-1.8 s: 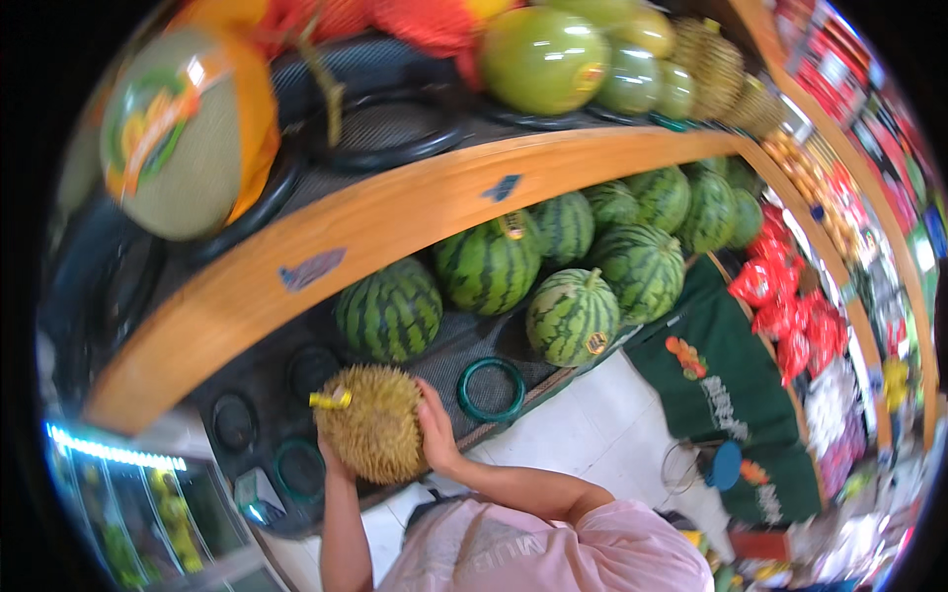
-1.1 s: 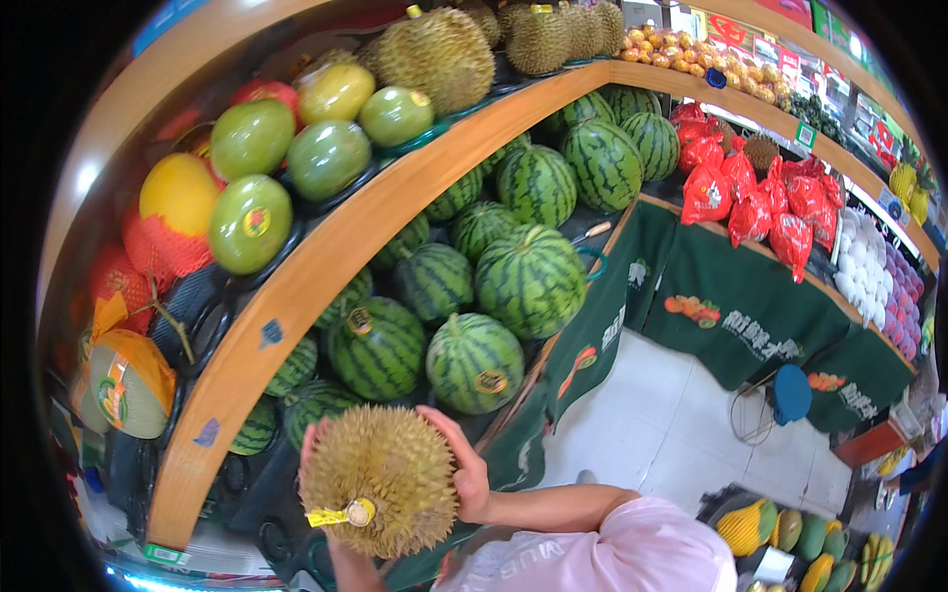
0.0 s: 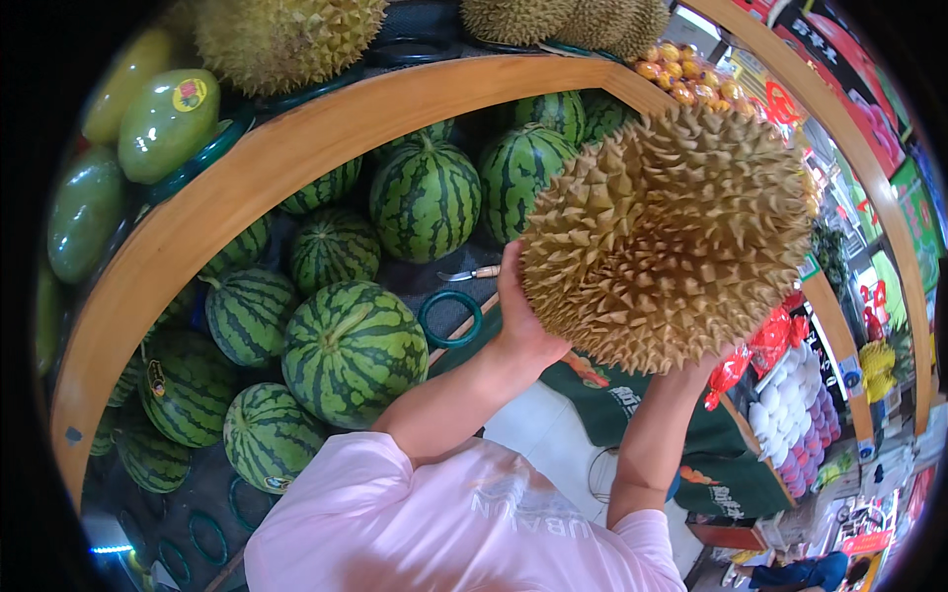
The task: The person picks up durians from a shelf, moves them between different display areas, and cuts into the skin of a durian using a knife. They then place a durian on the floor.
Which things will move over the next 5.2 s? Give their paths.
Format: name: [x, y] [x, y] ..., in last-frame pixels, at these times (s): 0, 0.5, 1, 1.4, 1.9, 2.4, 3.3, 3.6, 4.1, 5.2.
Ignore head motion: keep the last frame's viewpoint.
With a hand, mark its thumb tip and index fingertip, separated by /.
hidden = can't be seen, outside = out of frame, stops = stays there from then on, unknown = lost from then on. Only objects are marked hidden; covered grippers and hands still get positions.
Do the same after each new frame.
large durian with long yellow stem tag: [665, 237] [697, 173] [682, 128] [645, 120] [641, 123] [658, 101] [612, 55] [630, 57] [600, 27] outside
black plastic ring stand: [407, 52] [407, 52] [407, 52] [407, 52] [407, 52] [407, 52] [407, 51] [432, 52] [468, 46] [468, 46]
left hand: [528, 236]/[589, 217] [656, 118]/[666, 109] [655, 84]/[659, 77] [615, 76]/[614, 70] [628, 86]/[620, 73] [633, 100]/[631, 63] [425, 60]/[407, 62] [450, 52]/[430, 56] [526, 38]/[517, 14] outside
right hand: [784, 306]/[750, 244] [732, 209]/[707, 166] [715, 162]/[699, 128] [683, 156]/[662, 124] [674, 150]/[651, 119] [711, 174]/[691, 129] [662, 142]/[648, 84] [665, 139]/[673, 89] [649, 97]/[645, 74] outside

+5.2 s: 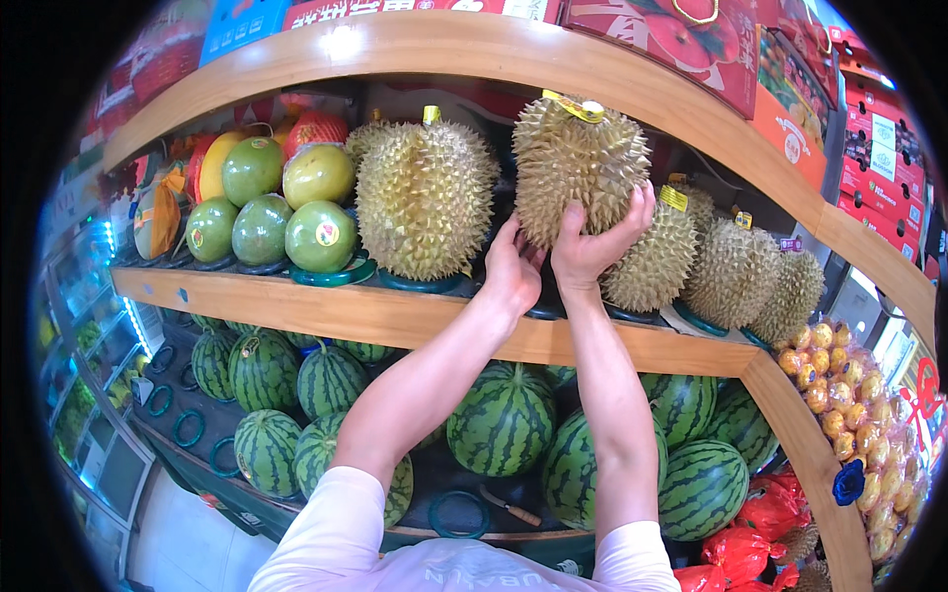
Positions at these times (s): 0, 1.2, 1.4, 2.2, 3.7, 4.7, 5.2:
large durian with long yellow stem tag: [579, 170] [536, 161] [528, 159] [534, 165] [567, 182] stops
left hand: [512, 213]/[527, 208] [514, 205]/[513, 205] [535, 224]/[527, 219] [550, 238]/[550, 223] [547, 304]/[535, 294] outside outside
right hand: [574, 200]/[640, 187] [542, 122]/[584, 117] [537, 115]/[573, 111] [562, 136]/[578, 135] [657, 348]/[659, 340] outside outside

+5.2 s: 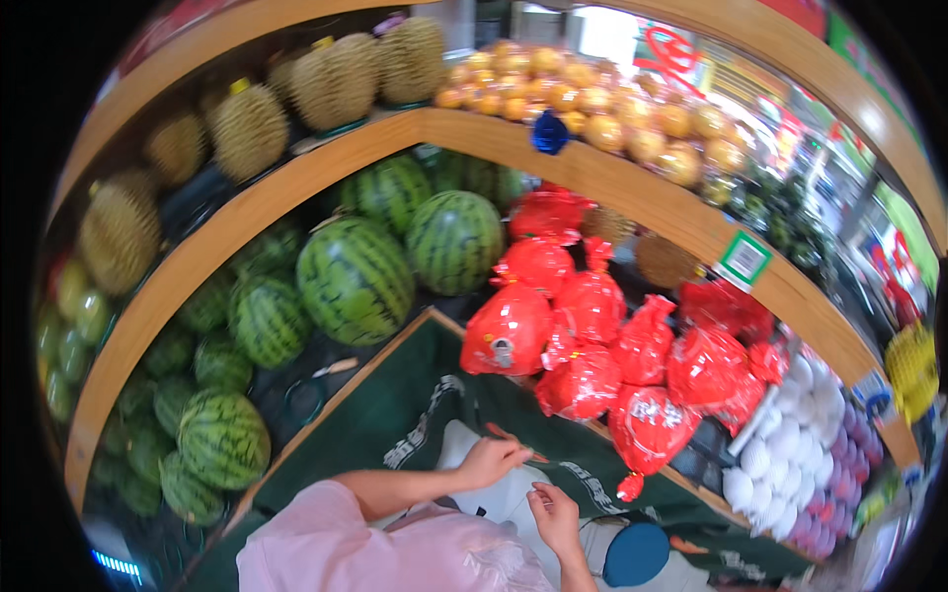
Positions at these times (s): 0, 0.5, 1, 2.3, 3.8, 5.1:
lobed durian with small yellow stem tag: [335, 81] [335, 81] [335, 81] [320, 90] [398, 312] [776, 488]
left hand: [525, 454]/[517, 458] [373, 305]/[375, 307] [278, 249]/[278, 245] [318, 139]/[341, 136] [335, 251]/[366, 225] [645, 516]/[688, 454]
right hand: [527, 497]/[531, 486] [405, 378]/[405, 369] [343, 203]/[342, 201] [300, 52]/[316, 46] [409, 364]/[418, 346] [747, 559]/[771, 531]

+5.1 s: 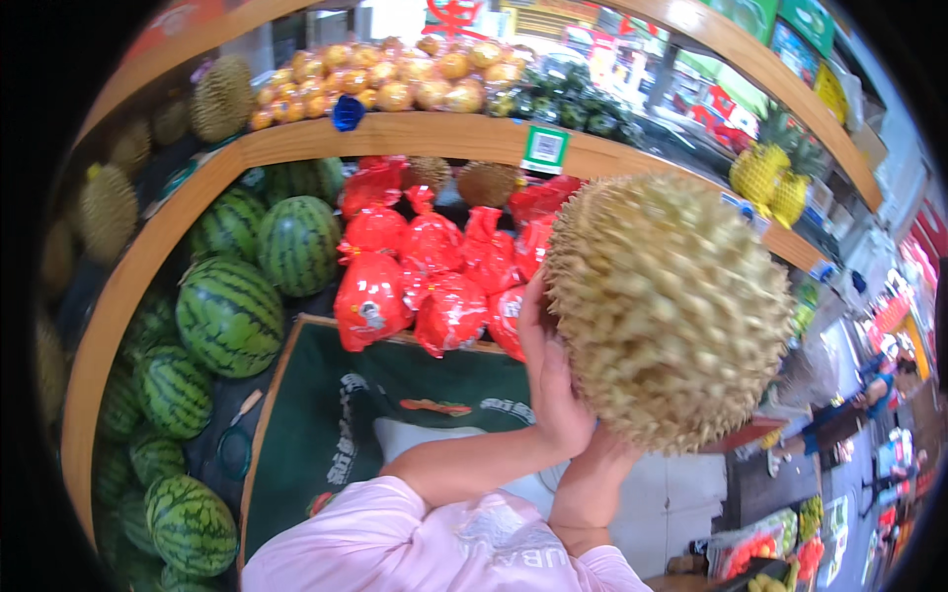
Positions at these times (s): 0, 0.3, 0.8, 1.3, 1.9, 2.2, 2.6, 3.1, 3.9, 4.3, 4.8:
lobed durian with small yellow stem tag: [667, 311] [643, 367] [583, 390] [579, 429] [585, 424] [536, 345] [296, 392] [249, 455] [242, 473] [228, 472] [223, 473]
left hand: [524, 345]/[539, 287] [555, 321]/[576, 281] [517, 364]/[529, 327] [493, 371]/[506, 318] [510, 413]/[501, 342] [487, 394]/[437, 316] [222, 449]/[222, 414] [255, 487]/[251, 454] [257, 499]/[242, 470] [238, 484]/[233, 459] [242, 452]/[257, 457]
right hand: [676, 378]/[687, 350] [653, 373]/[652, 348] [601, 400]/[594, 374] [593, 429]/[580, 413] [592, 448]/[577, 439] [553, 383]/[533, 379] [374, 327]/[356, 326] [235, 433]/[224, 418] [203, 445]/[201, 433] [190, 425]/[191, 412] [183, 408]/[188, 383]

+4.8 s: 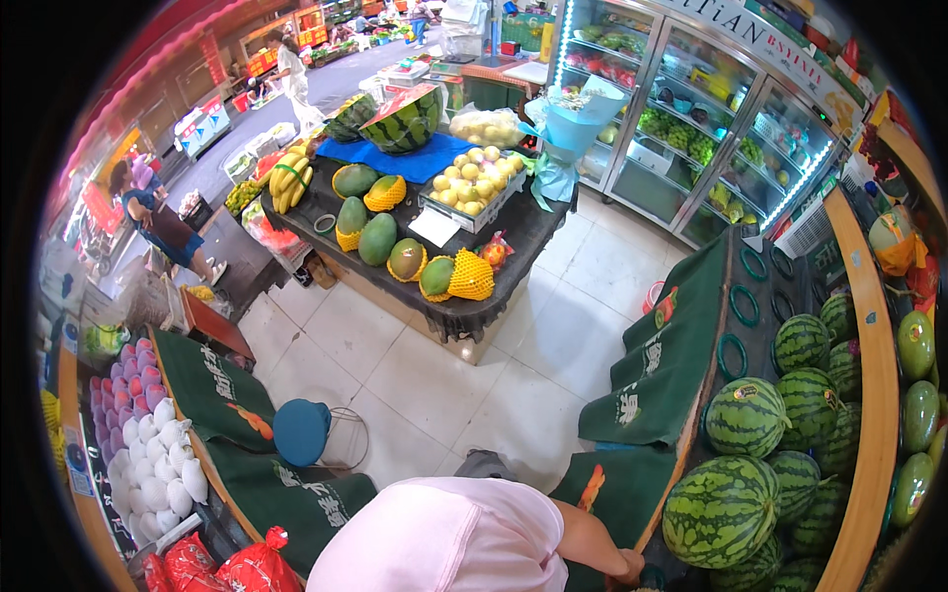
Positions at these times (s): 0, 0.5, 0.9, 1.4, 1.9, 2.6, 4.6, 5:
lobed durian with small yellow stem tag: [652, 582] [655, 586] outside outside outside stops
left hand: [635, 586]/[620, 579] [619, 577]/[608, 570] [605, 578]/[602, 580] [643, 561]/[657, 558] outside outside outside outside

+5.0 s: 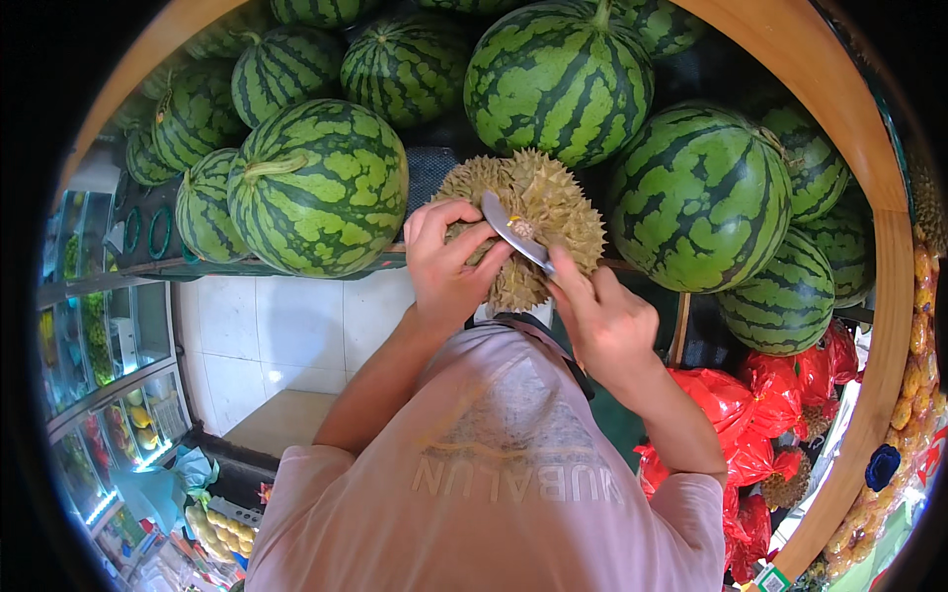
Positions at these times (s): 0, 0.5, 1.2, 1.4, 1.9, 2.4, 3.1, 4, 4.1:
lobed durian with small yellow stem tag: [518, 229] [519, 231] [523, 233] [524, 231] [540, 233] [535, 234] [497, 246] [508, 233] [506, 234]
small knife with wooden handle: [530, 250] [534, 250] [593, 229] [643, 236] [589, 253] hidden hidden hidden hidden
small slice of durian stem: hidden hidden hidden [534, 223] [518, 203] [500, 181] [312, 308] hidden hidden
left hand: [500, 249]/[496, 230] [502, 246]/[496, 228] [502, 243]/[488, 230] [502, 242]/[488, 228] [528, 228]/[523, 215] [484, 181]/[486, 172] [312, 325]/[299, 317] [336, 494]/[337, 501] [333, 498]/[335, 505]
right hand: [561, 295]/[559, 255] [569, 297]/[567, 254] [617, 273]/[628, 232] [638, 271]/[656, 237] [588, 270]/[600, 250] [591, 267]/[601, 245] [547, 226]/[549, 190] [560, 211]/[562, 174] [559, 211]/[559, 173]

